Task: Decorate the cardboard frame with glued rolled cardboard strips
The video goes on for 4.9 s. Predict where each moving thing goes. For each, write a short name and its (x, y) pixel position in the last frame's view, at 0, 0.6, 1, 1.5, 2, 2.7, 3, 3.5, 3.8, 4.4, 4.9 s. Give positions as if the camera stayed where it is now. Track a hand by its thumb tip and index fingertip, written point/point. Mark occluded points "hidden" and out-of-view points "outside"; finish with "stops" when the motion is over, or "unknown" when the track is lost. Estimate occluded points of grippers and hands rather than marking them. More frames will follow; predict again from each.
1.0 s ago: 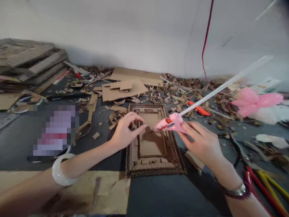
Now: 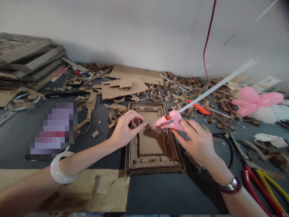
pink hot glue gun: (171, 121) (173, 120) (171, 120) (171, 119) (173, 119) (174, 120) (174, 119) (173, 120) (174, 120) (179, 115) (185, 112)
left hand: (144, 124)/(144, 122) (144, 124)/(144, 121) (145, 124)/(145, 122) (145, 123)/(145, 122) (145, 124)/(145, 122) (144, 124)/(144, 122) (145, 123)/(145, 121) (145, 123)/(144, 121) (145, 123)/(144, 121) (148, 127)/(150, 124) (152, 129)/(154, 128)
right hand: (177, 128)/(178, 121) (177, 127)/(178, 120) (178, 126)/(178, 119) (178, 126)/(179, 119) (180, 126)/(180, 119) (182, 126)/(181, 120) (181, 126)/(182, 119) (181, 127)/(181, 121) (182, 127)/(182, 121) (184, 123)/(187, 114) (189, 121)/(192, 112)

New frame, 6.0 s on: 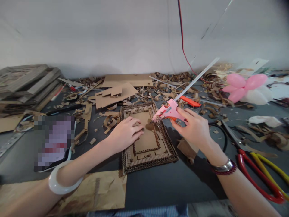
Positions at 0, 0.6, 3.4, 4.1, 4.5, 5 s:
pink hot glue gun: (169, 110) (169, 111) (184, 112) stops
flat cardboard sheet: (116, 96) (116, 96) (115, 84) (99, 61) (102, 57) (98, 42)
left hand: (143, 132)/(145, 129) (143, 139)/(144, 130) (98, 96)/(98, 97) (79, 78)/(80, 65) (82, 77)/(82, 63) (86, 77)/(75, 56)
right hand: (173, 118)/(175, 109) (173, 118)/(175, 109) (184, 116)/(193, 117) stops

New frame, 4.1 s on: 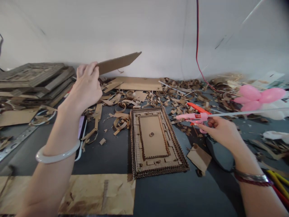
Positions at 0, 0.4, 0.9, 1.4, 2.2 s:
flat cardboard sheet: (117, 63) (120, 59) (121, 44) (123, 16) (146, 74)
left hand: (99, 79)/(100, 66) (102, 78)/(103, 64) (106, 78)/(98, 57) (106, 73)/(96, 49) (116, 92)/(120, 91)

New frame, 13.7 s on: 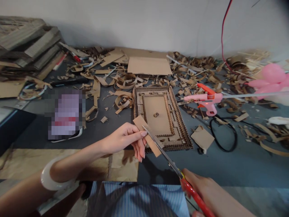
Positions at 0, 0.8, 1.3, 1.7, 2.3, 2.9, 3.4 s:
short wide cardboard strip: (147, 136) (149, 135) (151, 139) (152, 141) stops
left hand: (151, 132)/(145, 151) (150, 130)/(145, 151) (152, 134)/(148, 156) (151, 133)/(146, 156) (151, 133)/(146, 159) (151, 133)/(146, 154) (149, 129)/(144, 149)
right hand: (183, 212)/(186, 203) (181, 190)/(188, 201) (178, 199)/(182, 200) (176, 193)/(182, 202) unknown

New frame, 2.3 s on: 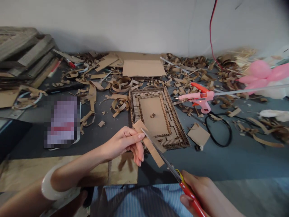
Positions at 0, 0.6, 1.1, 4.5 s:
short wide cardboard strip: (149, 143) (148, 142) (148, 142) (151, 150)
left hand: (147, 135)/(144, 160) (147, 135)/(144, 156) (145, 131)/(141, 151) (141, 143)/(143, 132)

